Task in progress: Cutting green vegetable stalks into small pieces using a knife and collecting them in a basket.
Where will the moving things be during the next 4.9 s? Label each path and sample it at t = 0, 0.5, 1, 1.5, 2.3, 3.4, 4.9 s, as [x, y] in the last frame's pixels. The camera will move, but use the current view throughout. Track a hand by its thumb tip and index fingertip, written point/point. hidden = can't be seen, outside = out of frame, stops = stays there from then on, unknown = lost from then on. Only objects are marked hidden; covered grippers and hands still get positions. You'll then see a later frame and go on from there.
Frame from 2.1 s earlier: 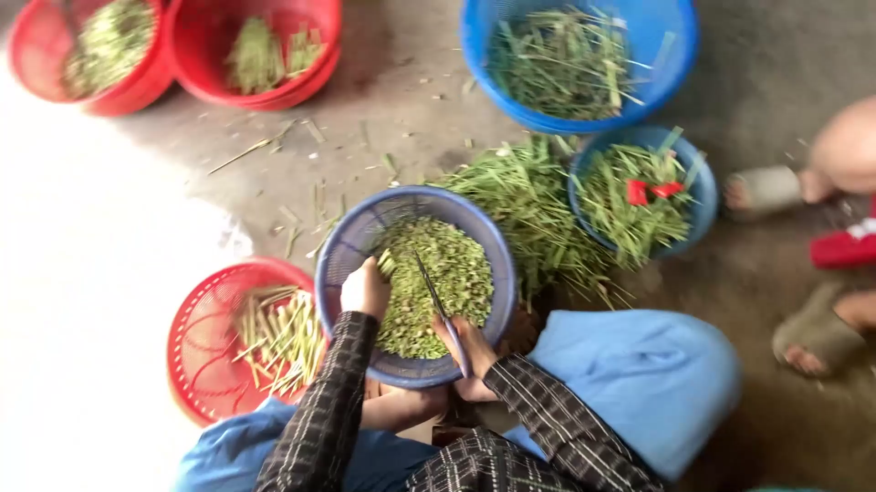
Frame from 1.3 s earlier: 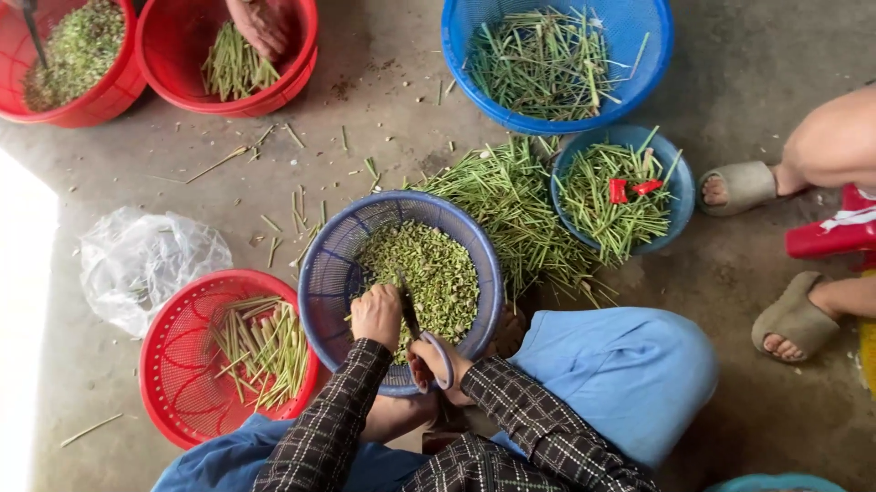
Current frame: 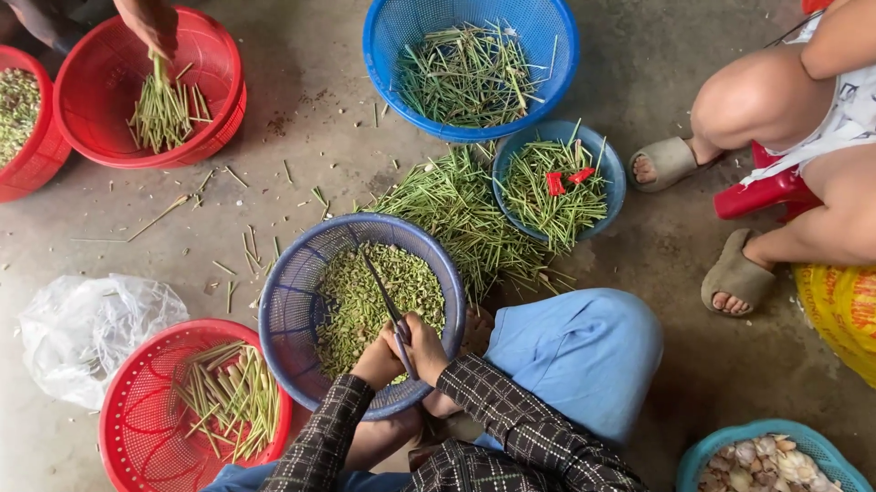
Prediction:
scissors with lavender handles: [396, 323] [403, 325] [395, 349] [386, 355] [395, 360] [389, 356] [413, 342]
bunch of green stalks: [393, 350] [395, 353] [334, 302] [347, 316] [370, 329] [364, 323] [374, 339]
left hand: [418, 359]/[391, 321] [407, 370]/[397, 383] [330, 318]/[325, 315] [344, 321]/[345, 323] [363, 335]/[365, 337] [361, 320]/[358, 331] [373, 350]/[374, 347]
right hand: [383, 332]/[401, 332] [387, 336]/[401, 334] [388, 351]/[399, 374] [378, 351]/[384, 378] [383, 372]/[392, 391] [376, 361]/[385, 385] [386, 344]/[412, 361]

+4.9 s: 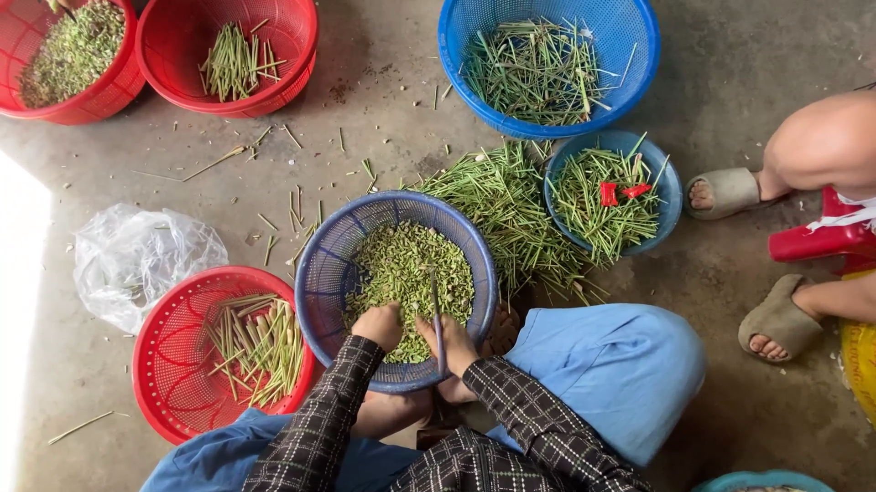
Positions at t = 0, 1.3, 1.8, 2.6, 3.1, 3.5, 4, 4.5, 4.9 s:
scissors with lavender handles: [438, 323] [412, 334] [417, 327] [422, 331] [411, 336] [416, 328] [424, 330] [439, 314] [431, 322]
bunch of green stalks: [397, 313] [365, 279] [392, 291] [394, 296] [375, 286] [393, 293] [409, 304] [383, 288] [387, 308]
left hand: [394, 323]/[395, 320] [366, 288]/[364, 286] [391, 298]/[390, 298] [395, 301]/[394, 302] [372, 294]/[373, 294] [394, 301]/[393, 299] [412, 311]/[409, 310] [390, 294]/[382, 280] [402, 322]/[390, 325]
right hand: [412, 319]/[433, 340] [410, 341]/[421, 361] [409, 345]/[411, 354] [418, 351]/[424, 361] [406, 336]/[413, 364] [408, 343]/[411, 355] [410, 352]/[412, 362] [421, 323]/[447, 326] [420, 344]/[442, 315]

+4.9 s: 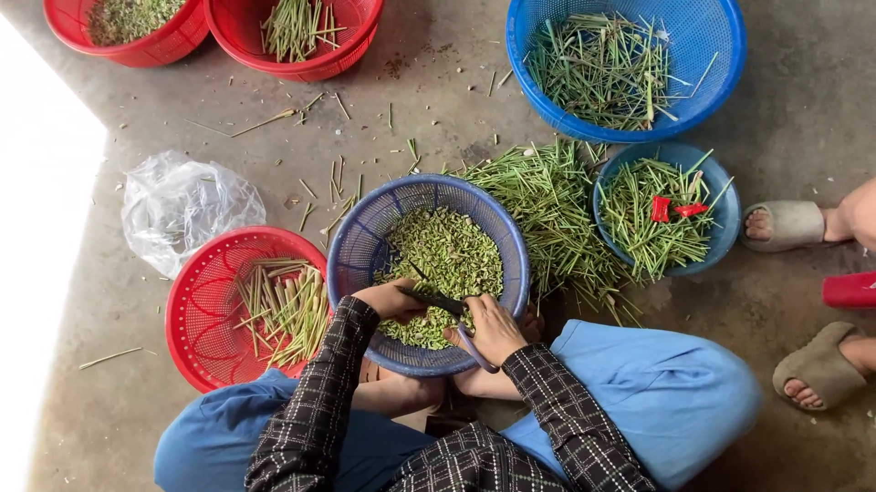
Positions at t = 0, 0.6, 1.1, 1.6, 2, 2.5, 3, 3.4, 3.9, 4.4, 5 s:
left hand: [431, 306]/[418, 307] [423, 293]/[401, 301] [434, 296]/[420, 307] [424, 286]/[422, 283] [434, 305]/[428, 310] [435, 301]/[420, 328] [428, 294]/[424, 308] [436, 300]/[422, 310] [432, 298]/[422, 321] [423, 286]/[424, 293] [422, 286]/[427, 294]
right hand: [443, 331]/[467, 304] [452, 331]/[473, 333] [462, 323]/[490, 326] [457, 330]/[482, 310] [452, 334]/[474, 309] [459, 336]/[485, 334] [461, 325]/[486, 329] [453, 331]/[477, 312] [455, 334]/[485, 334] [460, 327]/[487, 331] [459, 322]/[488, 330]

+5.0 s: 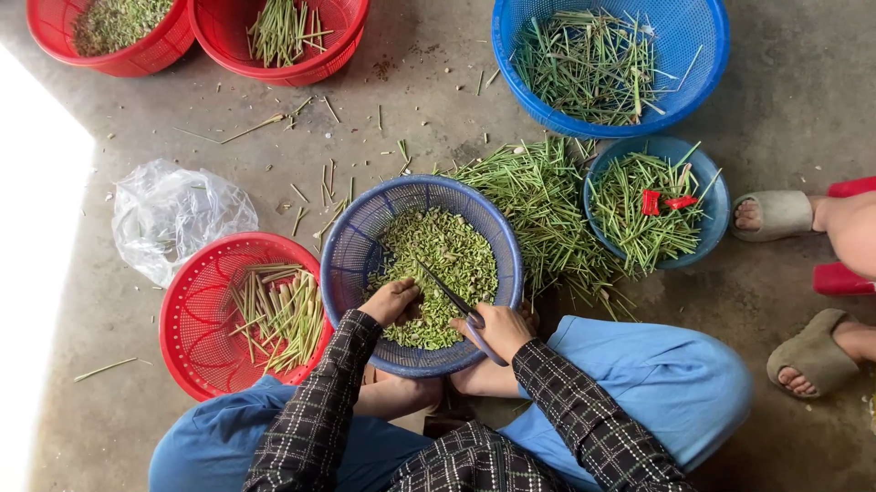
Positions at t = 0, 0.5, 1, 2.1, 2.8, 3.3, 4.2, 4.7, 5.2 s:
scissors with lavender handles: [464, 307] [457, 315] [491, 292] [475, 299] [478, 297] [484, 287] [500, 281] [500, 286] [484, 302]
left hand: [415, 289]/[420, 297] [422, 294]/[427, 309] [445, 258]/[446, 254] [440, 279]/[442, 277] [438, 271]/[438, 272] [449, 281]/[446, 273] [403, 276]/[382, 254] [402, 309]/[407, 305] [407, 303]/[404, 297]
right hand: [452, 324]/[482, 331] [444, 325]/[475, 334] [482, 287]/[486, 317] [462, 312]/[492, 323] [466, 309]/[493, 320] [476, 303]/[500, 312] [494, 302]/[519, 308] [491, 305]/[518, 313] [471, 317]/[501, 323]

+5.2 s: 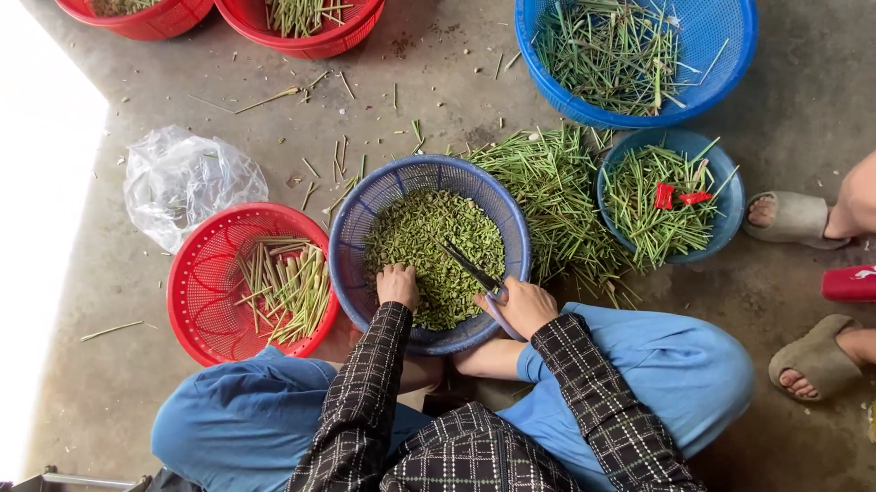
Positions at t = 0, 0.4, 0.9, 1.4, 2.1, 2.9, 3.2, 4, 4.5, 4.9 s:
scissors with lavender handles: [490, 284] [484, 283] [480, 281] [485, 277] [495, 263] [509, 261] [498, 258] [502, 264] [484, 278] [481, 278]
left hand: [411, 283]/[409, 277] [420, 278]/[413, 274] [445, 260]/[441, 260] [438, 264]/[434, 262] [440, 261]/[438, 253] [436, 286]/[442, 273] [409, 250]/[413, 244] [440, 275]/[437, 270] [448, 246]/[442, 247] [451, 248]/[445, 250]
right hand: [477, 298]/[506, 306] [470, 298]/[503, 305] [470, 296]/[500, 298] [477, 294]/[502, 304] [482, 275]/[507, 289] [495, 276]/[518, 286] [484, 272]/[507, 287] [488, 278]/[509, 289] [469, 292]/[498, 292] [470, 292]/[495, 297]

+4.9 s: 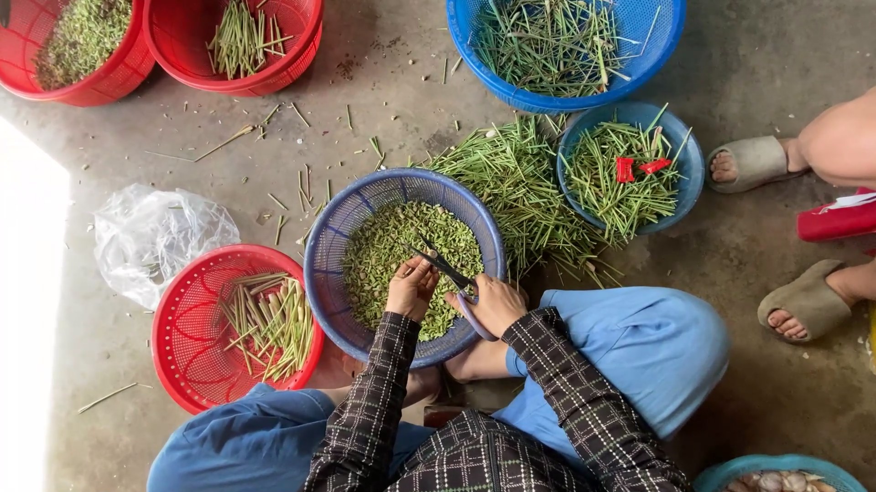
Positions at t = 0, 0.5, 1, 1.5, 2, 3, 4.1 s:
scissors with lavender handles: [460, 282] [461, 289] [460, 289] [473, 264] [475, 265] [475, 265] [485, 257]
left hand: [428, 257]/[423, 260] [428, 264]/[423, 267] [426, 266]/[421, 269] [434, 315]/[429, 298] [395, 261]/[396, 249] [411, 283]/[413, 277] [428, 259]/[425, 234]
right hand: [450, 297]/[478, 298] [447, 306]/[481, 311] [453, 302]/[481, 310] [463, 281]/[487, 290] [461, 281]/[487, 291] [462, 281]/[488, 290] [473, 271]/[497, 286]

